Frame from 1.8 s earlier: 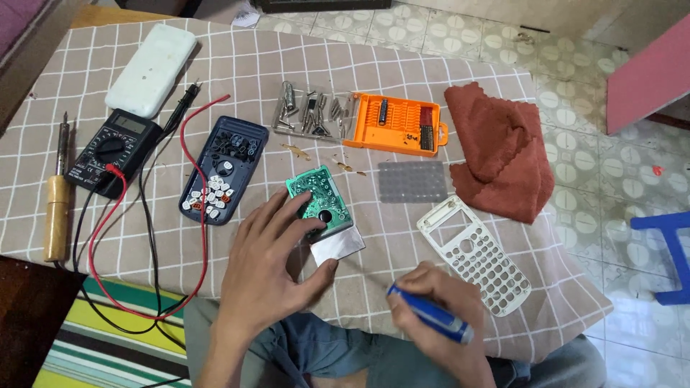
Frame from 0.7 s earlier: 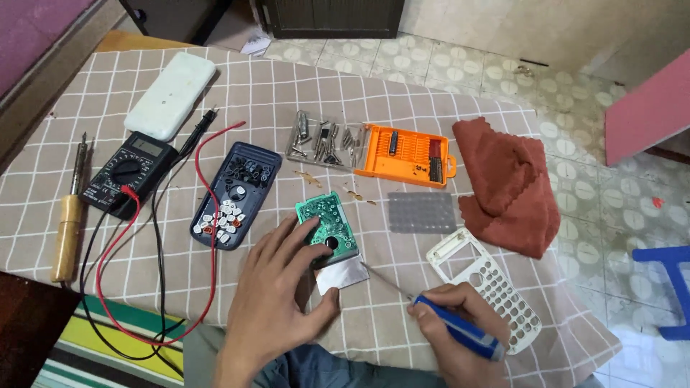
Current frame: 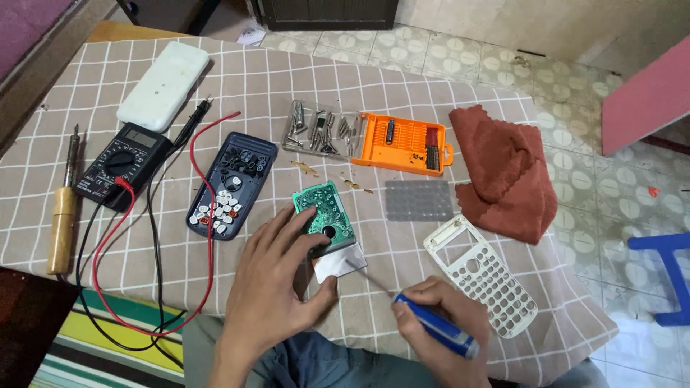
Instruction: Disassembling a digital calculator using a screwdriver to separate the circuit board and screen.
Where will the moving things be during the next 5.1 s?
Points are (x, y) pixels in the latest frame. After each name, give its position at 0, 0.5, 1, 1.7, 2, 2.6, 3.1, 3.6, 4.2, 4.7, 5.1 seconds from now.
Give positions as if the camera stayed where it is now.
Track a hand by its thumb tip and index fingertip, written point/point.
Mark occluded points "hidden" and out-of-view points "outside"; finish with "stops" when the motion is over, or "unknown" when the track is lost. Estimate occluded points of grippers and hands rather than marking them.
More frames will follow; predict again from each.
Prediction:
blue-handled screwdriver: (423, 317) (430, 313) (427, 320) (432, 315) (423, 325) (421, 322) (427, 319) (434, 307) (433, 310) (411, 317) (432, 322)
left hand: (332, 287)/(325, 243) (332, 288)/(326, 244) (336, 285)/(327, 244) (337, 286)/(327, 246) (339, 283)/(327, 244) (340, 283)/(326, 245) (344, 281)/(325, 244) (343, 280)/(324, 243) (344, 282)/(325, 245) (334, 289)/(326, 245) (294, 274)/(293, 255)
right hand: (401, 311)/(408, 302) (401, 311)/(412, 303) (398, 322)/(405, 315) (403, 316)/(413, 311) (401, 321)/(407, 311) (399, 316)/(406, 309) (403, 314)/(408, 304) (403, 309)/(410, 298) (403, 308)/(410, 297) (389, 317)/(395, 302) (410, 325)/(420, 313)

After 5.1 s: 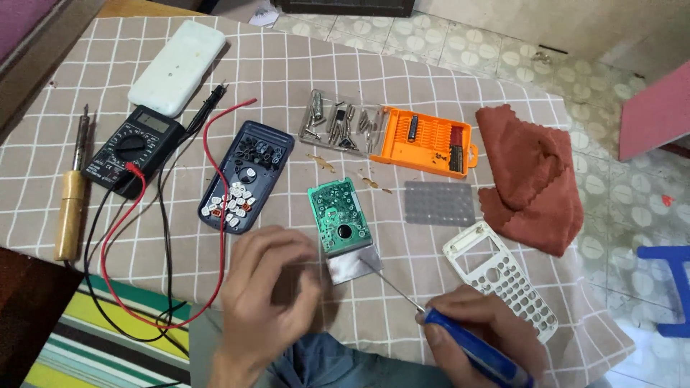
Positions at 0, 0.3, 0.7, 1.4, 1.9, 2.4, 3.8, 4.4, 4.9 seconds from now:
blue-handled screwdriver: (455, 332) (425, 311) (418, 308) (432, 305) (504, 295) (494, 302) (459, 273) (446, 257) (434, 273)
green circuit board with attached screen: (343, 227) (343, 227) (343, 227) (343, 227) (343, 227) (348, 222) (367, 242) (376, 258) (376, 258)
left hand: (310, 274)/(310, 255) (332, 284)/(325, 250) (335, 283)/(327, 248) (333, 287)/(322, 253) (310, 297)/(325, 257) (384, 265)/(326, 216) (393, 265)/(334, 198) (373, 266)/(340, 206) (378, 270)/(343, 213)
right hand: (430, 333)/(442, 322) (404, 312)/(409, 302) (390, 314)/(394, 303) (403, 303)/(409, 296) (483, 289)/(481, 279) (486, 293)/(484, 285) (441, 274)/(448, 254) (427, 259)/(434, 245) (410, 266)/(419, 256)

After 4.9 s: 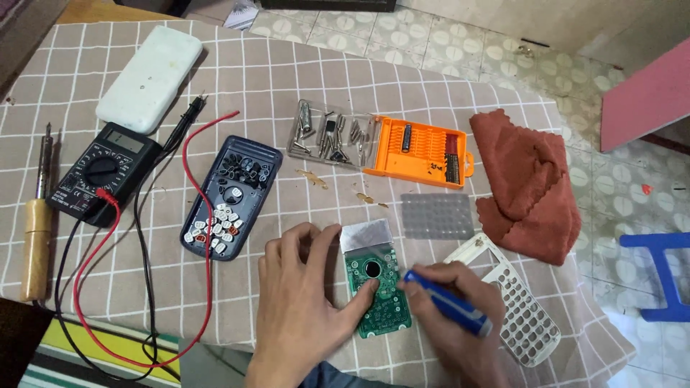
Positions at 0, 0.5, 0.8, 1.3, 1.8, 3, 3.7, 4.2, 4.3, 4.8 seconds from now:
blue-handled screwdriver: (433, 292) (437, 288) (437, 289) (426, 297) (433, 297) (450, 294) (465, 332) (465, 330) (466, 334) (470, 317)
green circuit board with attached screen: (374, 277) (374, 277) (374, 277) (374, 277) (374, 277) (325, 270) (334, 248) stops
left hand: (375, 288)/(336, 230) (374, 291)/(336, 233) (376, 292)/(337, 234) (375, 290)/(336, 233) (375, 292)/(337, 235) (345, 329)/(337, 236) (348, 317)/(360, 251) stops
right hand: (408, 285)/(417, 274) (413, 290)/(419, 272) (408, 293)/(415, 282) (405, 293)/(412, 282) (410, 294)/(415, 281) (433, 289)/(438, 277) (446, 338)/(449, 321) (444, 342)/(448, 323) (446, 338)/(448, 319) (446, 323)/(447, 310)

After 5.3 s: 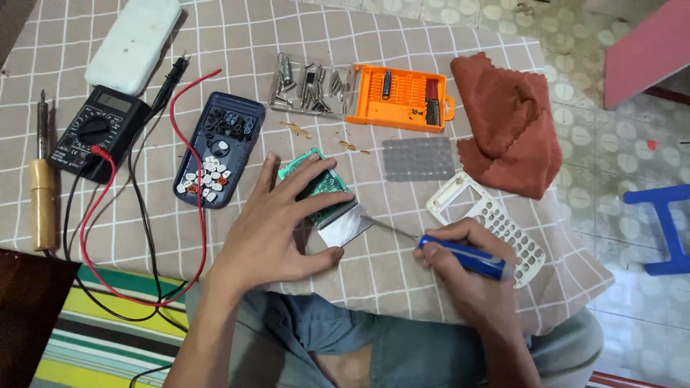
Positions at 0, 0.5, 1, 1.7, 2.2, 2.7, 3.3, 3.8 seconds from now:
right hand: (431, 257)/(429, 244) (424, 257)/(426, 246) (424, 254)/(426, 240) (429, 250)/(431, 237) (426, 253)/(428, 243) (416, 258)/(419, 246) stops

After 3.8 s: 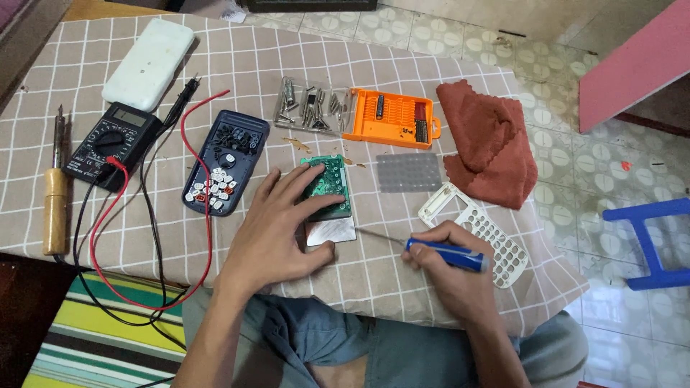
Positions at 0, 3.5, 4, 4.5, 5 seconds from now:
blue-handled screwdriver: (431, 251) (436, 266) (428, 267) (437, 275) (436, 272)
right hand: (411, 253)/(412, 243) (416, 263)/(419, 250) (407, 265)/(411, 251) (416, 271)/(421, 259) (417, 268)/(421, 258)

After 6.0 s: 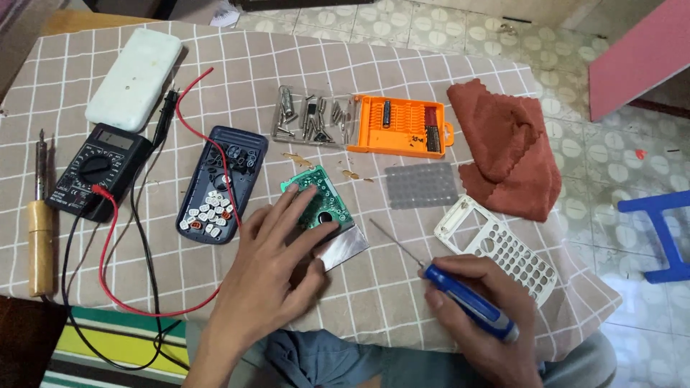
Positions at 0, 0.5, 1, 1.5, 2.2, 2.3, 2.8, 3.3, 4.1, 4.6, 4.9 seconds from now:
blue-handled screwdriver: (455, 291) (442, 296) (441, 295) (438, 297) (449, 283) (441, 292) (448, 280) (443, 289) (448, 287) (446, 286) (442, 292)
left hand: (320, 266)/(336, 228) (318, 272)/(341, 233) (317, 274)/(338, 231) stops
right hand: (431, 302)/(437, 269) (416, 298)/(421, 282) (413, 299)/(416, 282) (415, 299)/(418, 281) (421, 292)/(425, 274) (419, 294)/(422, 275) (424, 286)/(424, 271) (426, 290)/(426, 274) (429, 289)/(430, 275) (428, 289)/(427, 273) (422, 294)/(423, 278)

